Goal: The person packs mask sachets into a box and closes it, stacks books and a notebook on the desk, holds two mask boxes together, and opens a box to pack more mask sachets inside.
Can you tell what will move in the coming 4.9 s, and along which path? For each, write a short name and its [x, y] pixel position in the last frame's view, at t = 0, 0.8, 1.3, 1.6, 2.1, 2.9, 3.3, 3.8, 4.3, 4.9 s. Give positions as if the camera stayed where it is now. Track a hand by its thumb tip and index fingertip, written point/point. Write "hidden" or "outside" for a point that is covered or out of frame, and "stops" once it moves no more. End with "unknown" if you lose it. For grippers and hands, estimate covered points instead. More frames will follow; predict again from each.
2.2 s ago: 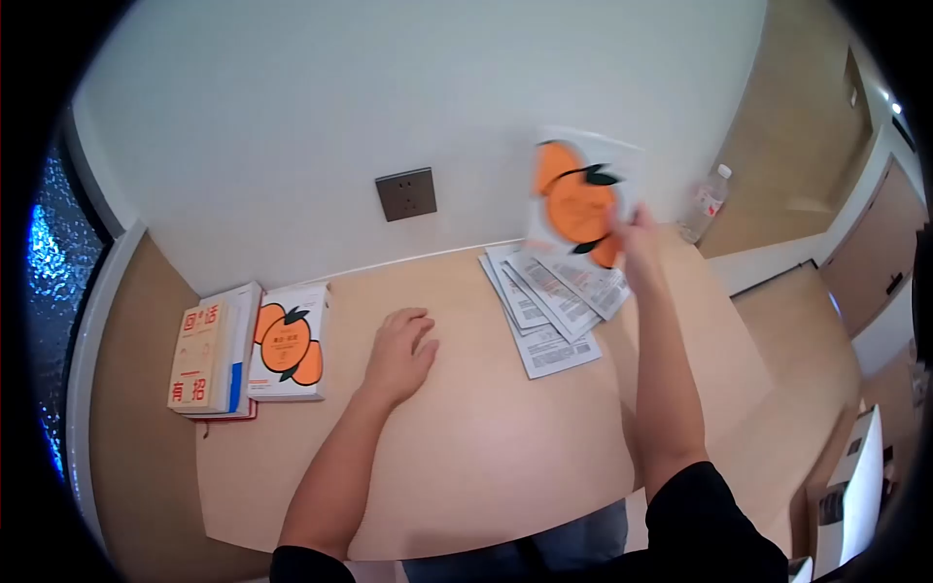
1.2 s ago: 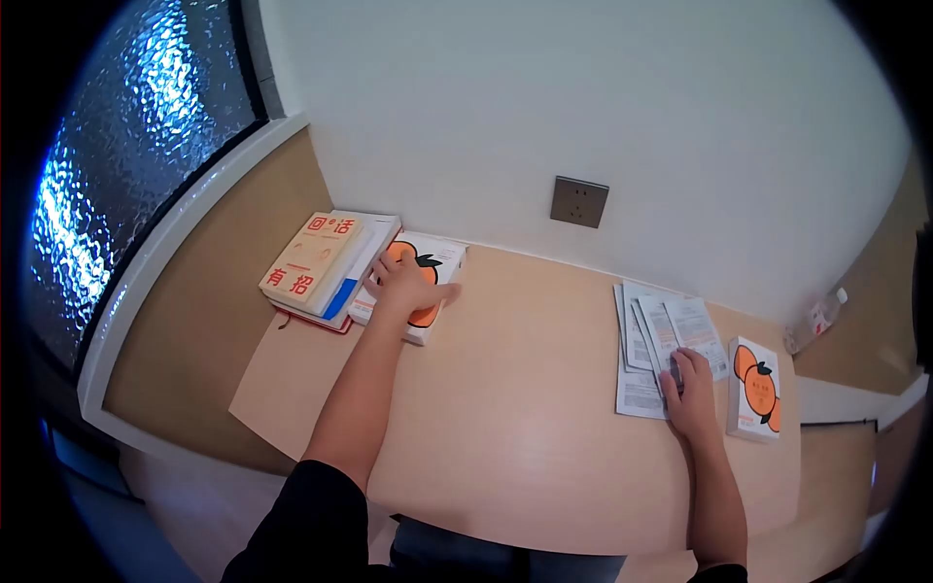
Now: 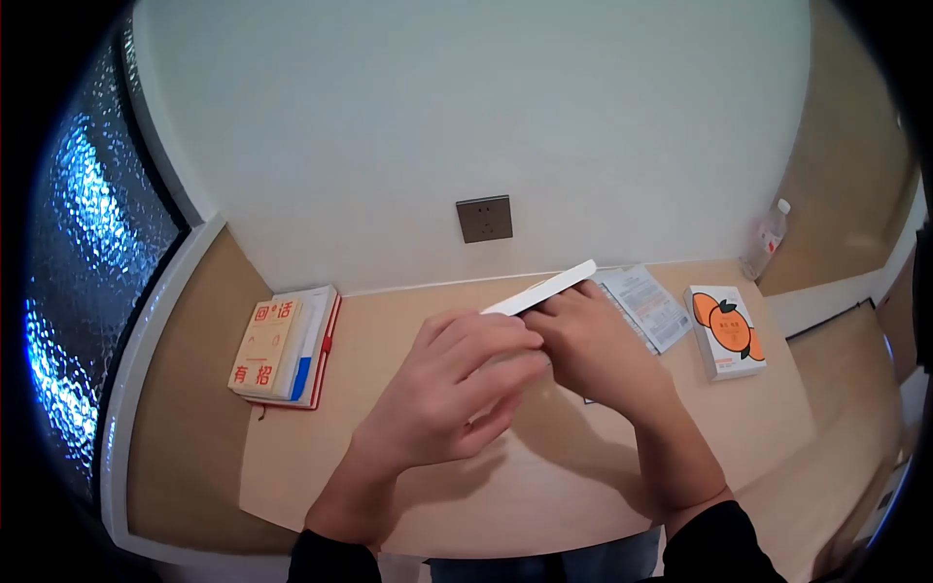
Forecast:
white mask box with orange print: [528, 324] [517, 336] [515, 333] [529, 328] [535, 335] [534, 343] [532, 348] [532, 342] stops
orange-print mask sachet: [649, 306] [649, 306] [649, 306] [646, 302] [642, 295] [594, 211] [563, 238] hidden hidden hidden
orange-print mask sachet: [615, 321] [615, 321] [615, 321] [615, 321] [615, 321] [615, 321] [615, 321] [615, 321] [623, 299] [641, 311]
left hand: [504, 390]/[530, 365] [488, 359]/[488, 332] [489, 335]/[483, 326] [494, 340]/[482, 333] [495, 343]/[480, 339] [491, 347]/[479, 316] [495, 346]/[475, 284] [495, 346]/[484, 284] [494, 344]/[493, 303] [494, 345]/[493, 307]
right hand: [541, 338]/[529, 334] [535, 345]/[544, 333] [552, 319]/[541, 293] [570, 296]/[568, 260] [634, 316]/[641, 312] [636, 230]/[613, 212] [594, 251]/[579, 239] [625, 222]/[607, 233] [610, 326]/[622, 320] [608, 321]/[616, 320]

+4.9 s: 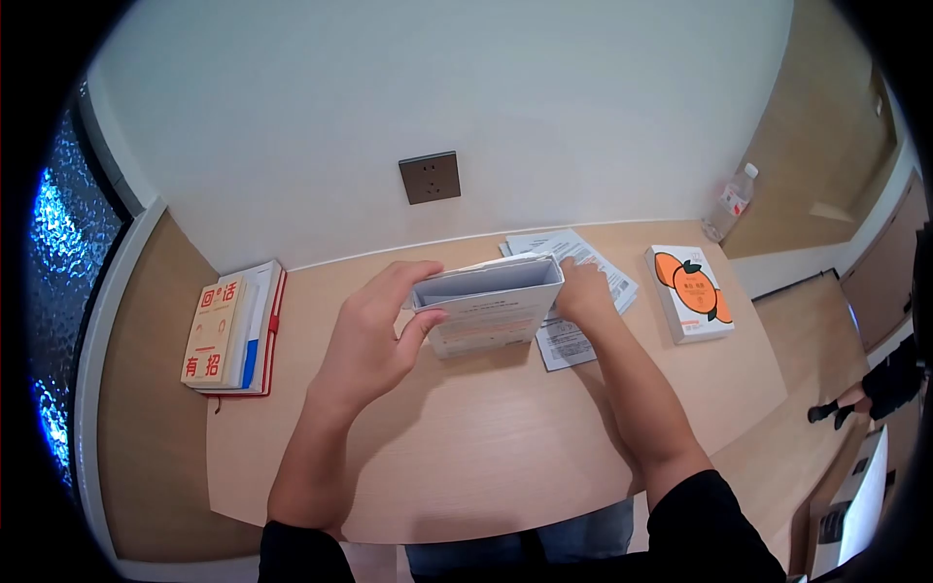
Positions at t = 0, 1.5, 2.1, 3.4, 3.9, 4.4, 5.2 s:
orange-print mask sachet: [601, 271] [475, 215] hidden hidden hidden hidden hidden
orange-print mask sachet: [579, 309] [579, 309] [579, 309] [526, 203] hidden hidden hidden
orange-print mask sachet: hidden hidden hidden [568, 297] [568, 297] [569, 273] [577, 276]
left hand: [440, 314]/[436, 272] [436, 312]/[422, 249] [440, 311]/[429, 252] [438, 313]/[426, 253] [437, 313]/[429, 259] [440, 314]/[433, 266] [440, 319]/[436, 271]
right hand: [566, 282]/[574, 281] [539, 215]/[510, 206] [567, 247]/[577, 240] [547, 210]/[541, 207] [544, 238]/[562, 247] [533, 301]/[547, 279] [537, 292]/[546, 284]

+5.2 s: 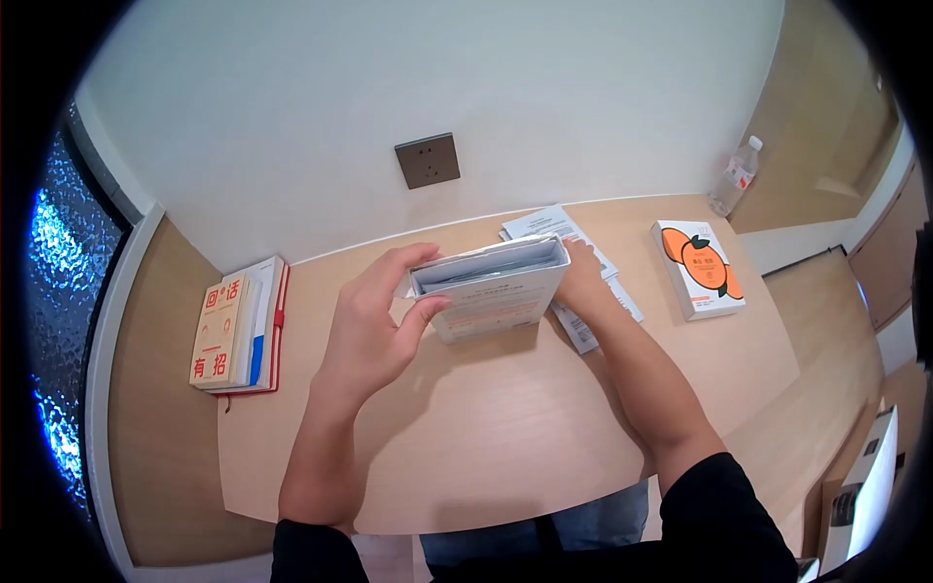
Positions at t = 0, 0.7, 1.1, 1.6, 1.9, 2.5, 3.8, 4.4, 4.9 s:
orange-print mask sachet: [583, 254] [582, 118] [484, 156] [435, 200] [452, 259] hidden hidden hidden hidden
orange-print mask sachet: hidden [556, 298] [556, 298] [556, 298] [556, 298] [591, 265] [614, 124] [534, 155] [528, 164]
left hand: [442, 302]/[434, 253] [442, 296]/[433, 250] [442, 297]/[431, 253] [440, 295]/[423, 257] [442, 298]/[419, 234] [443, 299]/[433, 253] [441, 299]/[442, 273] [435, 303]/[430, 290] [437, 306]/[428, 290]
right hand: [543, 272]/[552, 263] [606, 144]/[600, 144] [539, 189]/[525, 179] [501, 218]/[487, 202] [508, 211]/[496, 198] [531, 276]/[553, 251] [657, 153]/[631, 117] [562, 184]/[538, 171] [558, 189]/[534, 174]

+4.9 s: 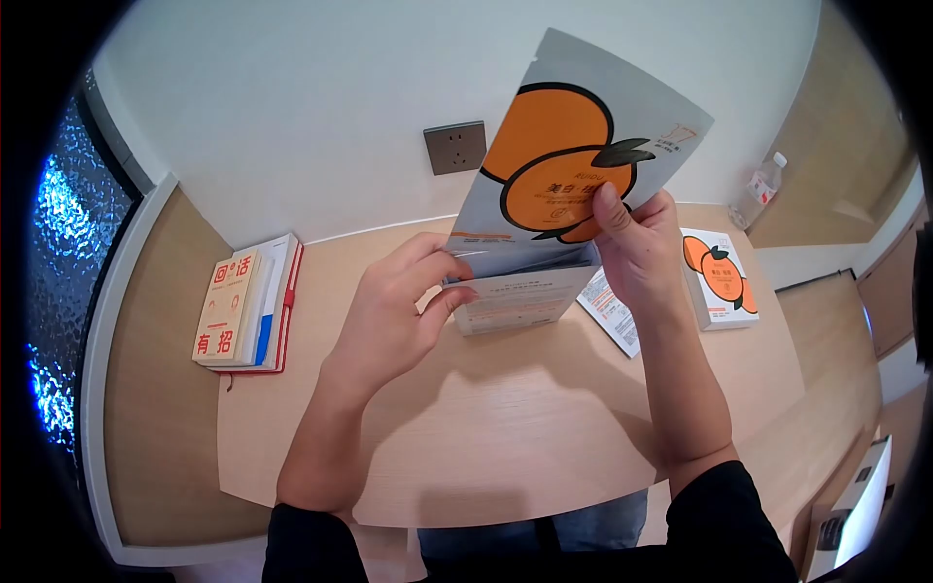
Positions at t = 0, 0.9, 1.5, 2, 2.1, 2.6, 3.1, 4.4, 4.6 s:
orange-print mask sachet: [576, 157] [509, 251] hidden hidden hidden hidden hidden hidden hidden
orange-print mask sachet: [612, 312] [612, 312] [615, 311] [632, 287] [643, 286] [641, 159] [593, 173] [507, 257] [510, 256]
left hand: [464, 297]/[458, 279] [470, 292]/[447, 221] [470, 291]/[459, 228] [469, 294]/[461, 241] [470, 293]/[462, 245] [472, 291]/[460, 222] [473, 293]/[463, 224] [473, 292]/[469, 238] [471, 292]/[474, 252]
right hand: [605, 186]/[579, 169] [564, 205]/[563, 184] [593, 306]/[603, 292] [576, 272]/[588, 264] [576, 263]/[583, 260] [708, 158]/[683, 138] [661, 182]/[629, 161] [560, 241]/[563, 241] [557, 247]/[559, 249]

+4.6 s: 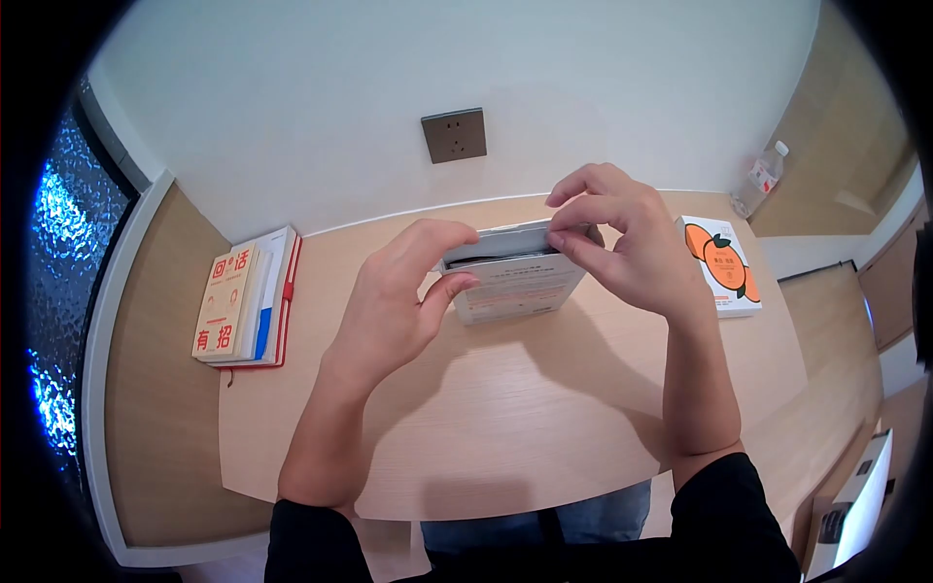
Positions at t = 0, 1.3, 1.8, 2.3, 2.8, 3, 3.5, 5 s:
white mask box with orange print: [516, 280] [501, 272] [502, 279] [501, 288] [505, 286] [502, 294] [541, 285] [519, 270]
left hand: [471, 280]/[473, 238] [175, 483]/[197, 306] [246, 473]/[273, 332] [269, 452]/[296, 328] [285, 432]/[306, 325] [289, 420]/[312, 324] [380, 316]/[385, 275] [444, 279]/[435, 265]
right hand: [559, 233]/[561, 234] [556, 255]/[555, 232] [552, 250]/[550, 231] [538, 264]/[543, 246] [542, 257]/[548, 243] [537, 263]/[543, 249] [569, 228]/[571, 222] [579, 260]/[571, 236]

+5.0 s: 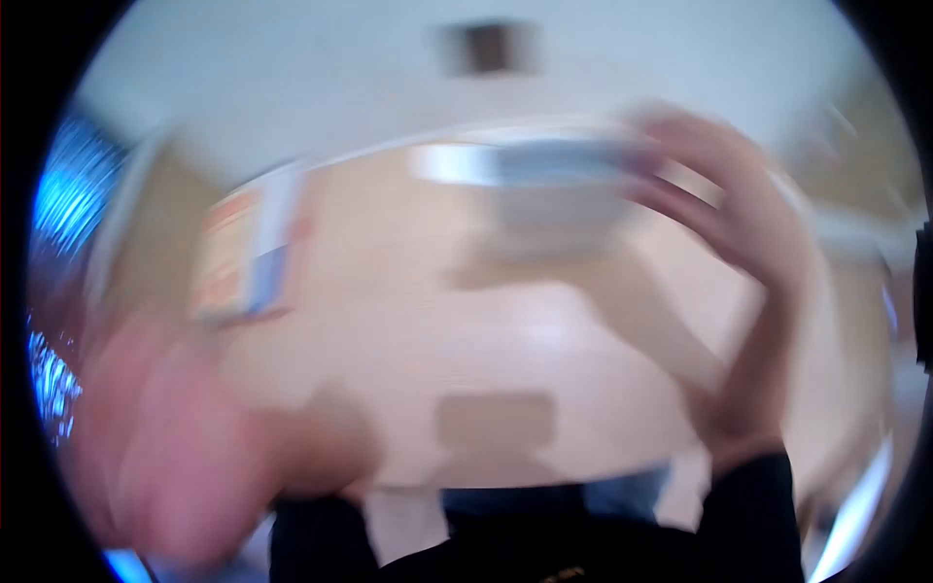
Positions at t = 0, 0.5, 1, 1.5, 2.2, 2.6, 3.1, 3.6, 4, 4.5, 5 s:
white mask box with orange print: [557, 197] [558, 190] [528, 196] stops
left hand: [457, 207]/[447, 189] [470, 194]/[460, 220] [421, 175]/[463, 170] [436, 146]/[462, 137] [440, 165]/[474, 135] [453, 170]/[491, 139] [453, 157]/[490, 131] [456, 149]/[486, 126] [455, 145]/[484, 118] [455, 146]/[481, 119] [459, 159]/[486, 128]
right hand: [637, 188]/[626, 157] [667, 159]/[651, 127] [606, 174]/[621, 126] [583, 169]/[577, 129] [592, 122]/[576, 121] [590, 126]/[571, 124] [584, 130]/[562, 116] [585, 125]/[558, 109] stops

